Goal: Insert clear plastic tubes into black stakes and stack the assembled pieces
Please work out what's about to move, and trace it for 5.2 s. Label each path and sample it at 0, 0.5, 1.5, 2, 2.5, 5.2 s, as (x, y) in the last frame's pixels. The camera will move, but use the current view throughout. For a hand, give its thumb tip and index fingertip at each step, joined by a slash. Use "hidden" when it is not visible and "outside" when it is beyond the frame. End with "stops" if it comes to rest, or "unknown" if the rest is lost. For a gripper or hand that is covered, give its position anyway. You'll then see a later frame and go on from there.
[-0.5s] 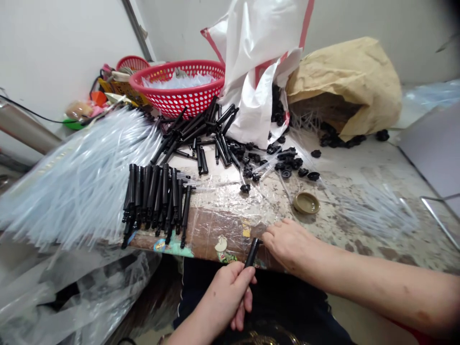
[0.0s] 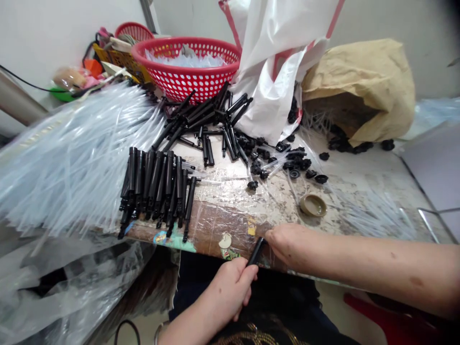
black plastic stake: (252, 260) (251, 259) (239, 247) (133, 166) (139, 168) hidden
short clear plastic tube: hidden (266, 241) (264, 228) (153, 148) hidden hidden
left hand: (253, 268)/(255, 279) (253, 266)/(255, 279) (241, 256)/(243, 252) (135, 173)/(140, 173) (137, 167)/(128, 153) unknown

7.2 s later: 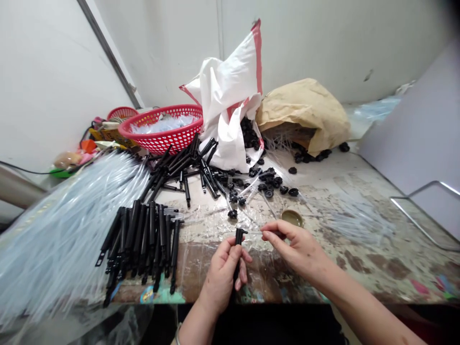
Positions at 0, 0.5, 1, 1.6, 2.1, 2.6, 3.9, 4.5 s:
black plastic stake: (237, 255) (238, 254) (240, 249) (126, 224) (123, 224) hidden hidden hidden
black plastic stake: (210, 186) (210, 186) (210, 186) (210, 186) (210, 186) (205, 187) hidden (243, 241)
short clear plastic tube: (257, 233) (252, 236) (252, 235) (145, 208) hidden hidden hidden hidden
short clear plastic tube: hidden hidden hidden hidden hidden hidden (350, 191) (324, 183)
left hand: (240, 246)/(244, 241) (244, 248)/(247, 244) (246, 248)/(251, 244) (130, 219)/(130, 213) (135, 208)/(122, 196) (209, 236)/(215, 226) unknown
right hand: (267, 234)/(262, 235) (258, 239)/(256, 247) (256, 238)/(258, 250) (257, 227)/(253, 232) (228, 208)/(226, 211) (214, 196)/(211, 194) (352, 188)/(349, 191) (331, 186)/(325, 188)

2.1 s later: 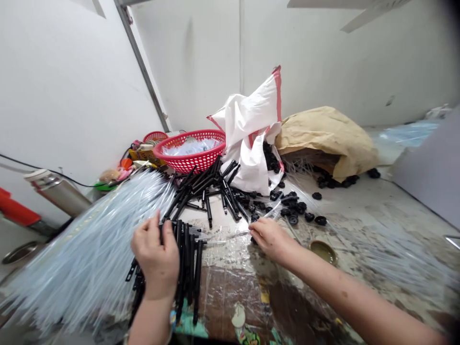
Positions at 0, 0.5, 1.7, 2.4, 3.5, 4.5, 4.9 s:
black plastic stake: (231, 208) (229, 207) hidden (273, 271) (266, 284) (264, 281) (264, 277)
short clear plastic tube: hidden hidden (392, 223) (359, 212) (283, 263) (277, 265) (276, 262)
left hand: (172, 225)/(162, 213) (236, 261)/(241, 250) unknown
right hand: (254, 232)/(251, 234) (237, 217)/(234, 215) (394, 220)/(390, 223) (368, 217)/(361, 219) (296, 266)/(291, 272) (284, 267)/(281, 277) (278, 266)/(280, 279)

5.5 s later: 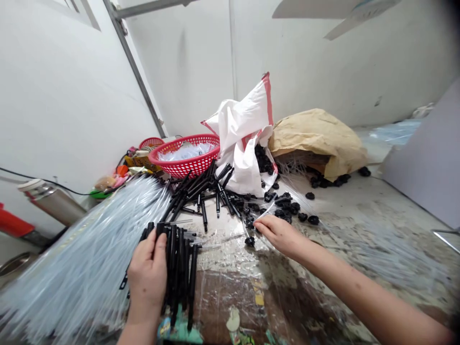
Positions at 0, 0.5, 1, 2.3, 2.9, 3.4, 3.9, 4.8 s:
black plastic stake: (218, 203) (218, 203) (220, 205) (268, 264) (266, 267) (265, 269) (266, 276) (256, 276)
short clear plastic tube: hidden hidden hidden hidden (389, 223) (360, 214) (322, 243) (275, 251)
left hand: (164, 237)/(161, 228) (162, 229)/(152, 224) (195, 241)/(194, 228) (268, 263)/(257, 251) unknown
right hand: (257, 223)/(255, 230) (227, 211)/(230, 206) (226, 215)/(220, 209) (340, 224)/(333, 222) (387, 221)/(386, 220) (370, 216)/(362, 218) (329, 243)/(328, 250) (286, 252)/(279, 253)

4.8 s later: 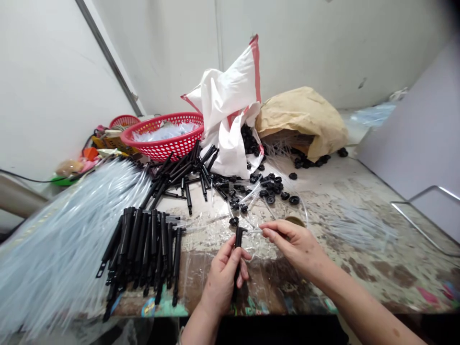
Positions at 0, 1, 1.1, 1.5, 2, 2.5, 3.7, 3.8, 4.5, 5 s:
black plastic stake: (237, 255) (239, 254) (239, 253) (238, 250) (199, 242) (129, 230) hidden hidden hidden hidden
black plastic stake: (203, 187) (203, 187) (203, 187) (203, 187) (203, 187) (203, 187) (224, 250) (223, 256) (227, 250) (228, 250)
short clear plastic tube: (256, 230) (252, 235) (251, 234) (250, 233) (216, 223) hidden hidden hidden hidden hidden
left hand: (241, 248)/(242, 236) (243, 251)/(244, 235) (243, 250)/(245, 235) (245, 250)/(246, 234) (204, 247)/(199, 228) (139, 225)/(126, 214) (213, 235)/(211, 224) (221, 237)/(217, 225) (238, 238)/(235, 237) unknown
right hand: (267, 230)/(260, 231) (258, 238)/(254, 245) (256, 238)/(254, 246) (253, 235)/(256, 246) (256, 242)/(249, 232) (246, 241)/(242, 248) (234, 277)/(226, 257) (260, 266)/(255, 265) (333, 208)/(326, 207) (344, 197)/(346, 198)

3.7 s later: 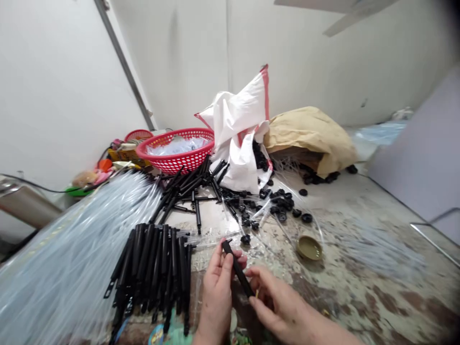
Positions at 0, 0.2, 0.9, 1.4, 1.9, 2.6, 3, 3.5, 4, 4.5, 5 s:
black plastic stake: (239, 271) (237, 278) (241, 271) (243, 272) (244, 273) (247, 282) (245, 287) stops
short clear plastic tube: hidden hidden hidden (365, 219) (347, 214) (318, 243) (268, 257) (262, 256) stops
left hand: (229, 255)/(224, 241) (239, 257)/(232, 243) (256, 259)/(251, 257) unknown
right hand: (253, 304)/(243, 280) (282, 293)/(276, 291) (352, 229)/(344, 227) (362, 217)/(364, 218) (357, 217)/(347, 219) (328, 244)/(323, 248) (280, 260)/(275, 262) (274, 260)/(270, 261) stops

